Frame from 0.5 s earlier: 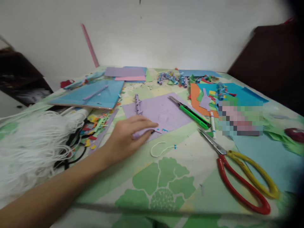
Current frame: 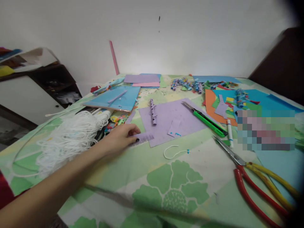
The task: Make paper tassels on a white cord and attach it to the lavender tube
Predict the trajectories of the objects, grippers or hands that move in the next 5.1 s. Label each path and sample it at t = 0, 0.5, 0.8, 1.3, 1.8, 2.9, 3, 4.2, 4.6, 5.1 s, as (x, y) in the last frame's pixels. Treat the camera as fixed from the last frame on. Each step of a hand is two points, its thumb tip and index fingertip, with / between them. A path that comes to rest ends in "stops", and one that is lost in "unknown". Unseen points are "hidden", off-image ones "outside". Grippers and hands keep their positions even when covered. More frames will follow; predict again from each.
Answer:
fringed lavender paper strip: (142, 138) (184, 136) (211, 135) (199, 140) (198, 140) (196, 140) (196, 140) (197, 142) stops
short white cord with blue bead: (176, 154) (176, 154) (178, 153) (180, 150) (186, 151) hidden hidden hidden hidden hidden
left hand: (138, 138)/(139, 137) (185, 144)/(179, 139) (209, 144)/(196, 136) (178, 146)/(180, 146) (180, 153)/(185, 155) (181, 154)/(188, 156) (181, 154)/(188, 156) (181, 154)/(189, 156) (180, 154)/(188, 156) (182, 154)/(190, 154)

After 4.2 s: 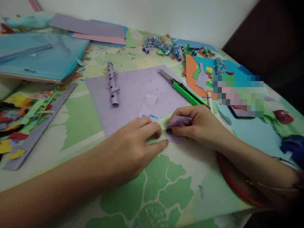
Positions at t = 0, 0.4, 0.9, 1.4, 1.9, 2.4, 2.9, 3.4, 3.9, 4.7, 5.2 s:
fringed lavender paper strip: (178, 124) (178, 124) (178, 124) (178, 124) (188, 120) (192, 123) (200, 129) (194, 181) (196, 175) (178, 169) (175, 169)
short white cord with blue bead: hidden hidden hidden hidden (157, 141) (166, 138) (181, 140) (185, 148) (185, 147) (169, 140) (170, 141)
left hand: (157, 147)/(169, 145) (156, 147)/(168, 145) (159, 146)/(171, 143) (158, 139)/(174, 137) (162, 136)/(156, 134) (168, 136)/(170, 137) (177, 139)/(186, 151) (173, 160)/(191, 166) (187, 150)/(198, 141) (175, 139)/(179, 141) (183, 141)/(184, 144)
right hand: (170, 129)/(171, 129) (171, 130)/(170, 128) (171, 130)/(172, 129) (172, 131)/(172, 129) (179, 131)/(183, 126) (181, 135)/(186, 130) (217, 93)/(197, 110) (200, 156)/(190, 146) (198, 145)/(194, 143) (193, 144)/(184, 144) (191, 138)/(187, 140)

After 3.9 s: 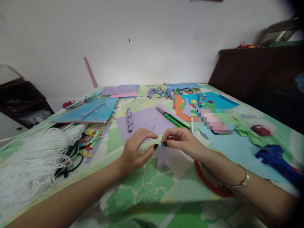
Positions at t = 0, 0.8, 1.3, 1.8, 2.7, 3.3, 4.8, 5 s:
fringed lavender paper strip: (162, 157) (157, 158) (156, 158) (153, 158) (156, 151) (156, 151) (159, 153) (158, 154)
left hand: (156, 145)/(160, 140) (156, 143)/(159, 146) (158, 144)/(161, 146) (154, 144)/(158, 146) (156, 144)/(160, 146) (154, 147)/(162, 147) (157, 144)/(157, 147) (157, 144)/(156, 147)
right hand: (164, 145)/(164, 144) (163, 145)/(158, 144) (163, 142)/(161, 143) (162, 145)/(159, 145) (163, 142)/(161, 142) (163, 144)/(162, 143) (168, 134)/(169, 132) (166, 135)/(168, 137)

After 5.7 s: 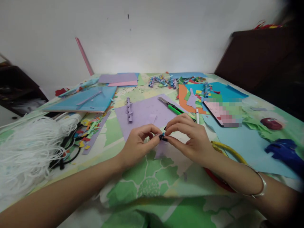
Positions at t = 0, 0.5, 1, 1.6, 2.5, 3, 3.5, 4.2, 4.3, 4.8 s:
fringed lavender paper strip: (162, 148) (162, 147) (158, 147) (160, 147) (159, 144) (157, 141) (162, 145) (162, 148) (162, 148) (162, 142)
short white cord with blue bead: (158, 135) (158, 135) (155, 134) (157, 133) (155, 132) (151, 133) (157, 134) (156, 136) (157, 135) (155, 133)
left hand: (162, 137)/(163, 139) (160, 137)/(161, 140) (158, 135)/(159, 138) (161, 135)/(161, 137) (158, 133)/(157, 136) (156, 130)/(155, 135) (161, 137)/(161, 139) (160, 137)/(163, 138) (159, 136)/(163, 137) (158, 134)/(161, 136)
right hand: (166, 136)/(166, 137) (169, 135)/(167, 138) (190, 119)/(187, 131) (167, 136)/(165, 138) (174, 127)/(175, 130) (187, 117)/(188, 132) (165, 134)/(164, 133) (167, 138)/(161, 140) (169, 137)/(163, 136) (174, 124)/(173, 127)

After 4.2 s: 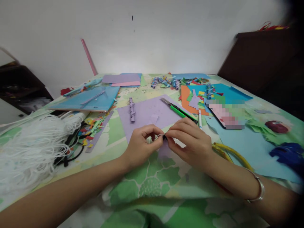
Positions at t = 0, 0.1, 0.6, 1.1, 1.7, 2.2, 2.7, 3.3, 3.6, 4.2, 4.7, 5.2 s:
left hand: (162, 137)/(166, 138) (161, 137)/(165, 137) (161, 134)/(163, 136) (161, 135)/(163, 137) (162, 136)/(163, 139) (162, 137)/(163, 138) (161, 137)/(164, 139) (162, 138)/(164, 140) (163, 138)/(165, 140) (162, 137)/(164, 138) (160, 132)/(164, 133) (157, 134)/(159, 137)
right hand: (170, 139)/(163, 140) (171, 138)/(166, 137) (176, 125)/(176, 128) (175, 128)/(175, 126) (181, 131)/(176, 131) (178, 126)/(176, 129) (179, 127)/(174, 130) (176, 133)/(179, 136) (175, 129)/(176, 136) (166, 137)/(166, 134) (169, 137)/(161, 130) (169, 139)/(159, 132)

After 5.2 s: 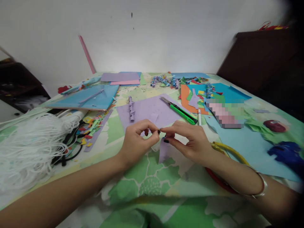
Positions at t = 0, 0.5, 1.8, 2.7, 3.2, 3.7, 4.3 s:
fringed lavender paper strip: (164, 149) (164, 150) (165, 146) (166, 144) (167, 144) (166, 144) (165, 146)
left hand: (157, 133)/(159, 136) (156, 133)/(158, 135) (167, 136)/(166, 134) (162, 136)/(165, 137) stops
right hand: (169, 138)/(159, 131) (169, 137)/(158, 132) (169, 135)/(167, 135) stops

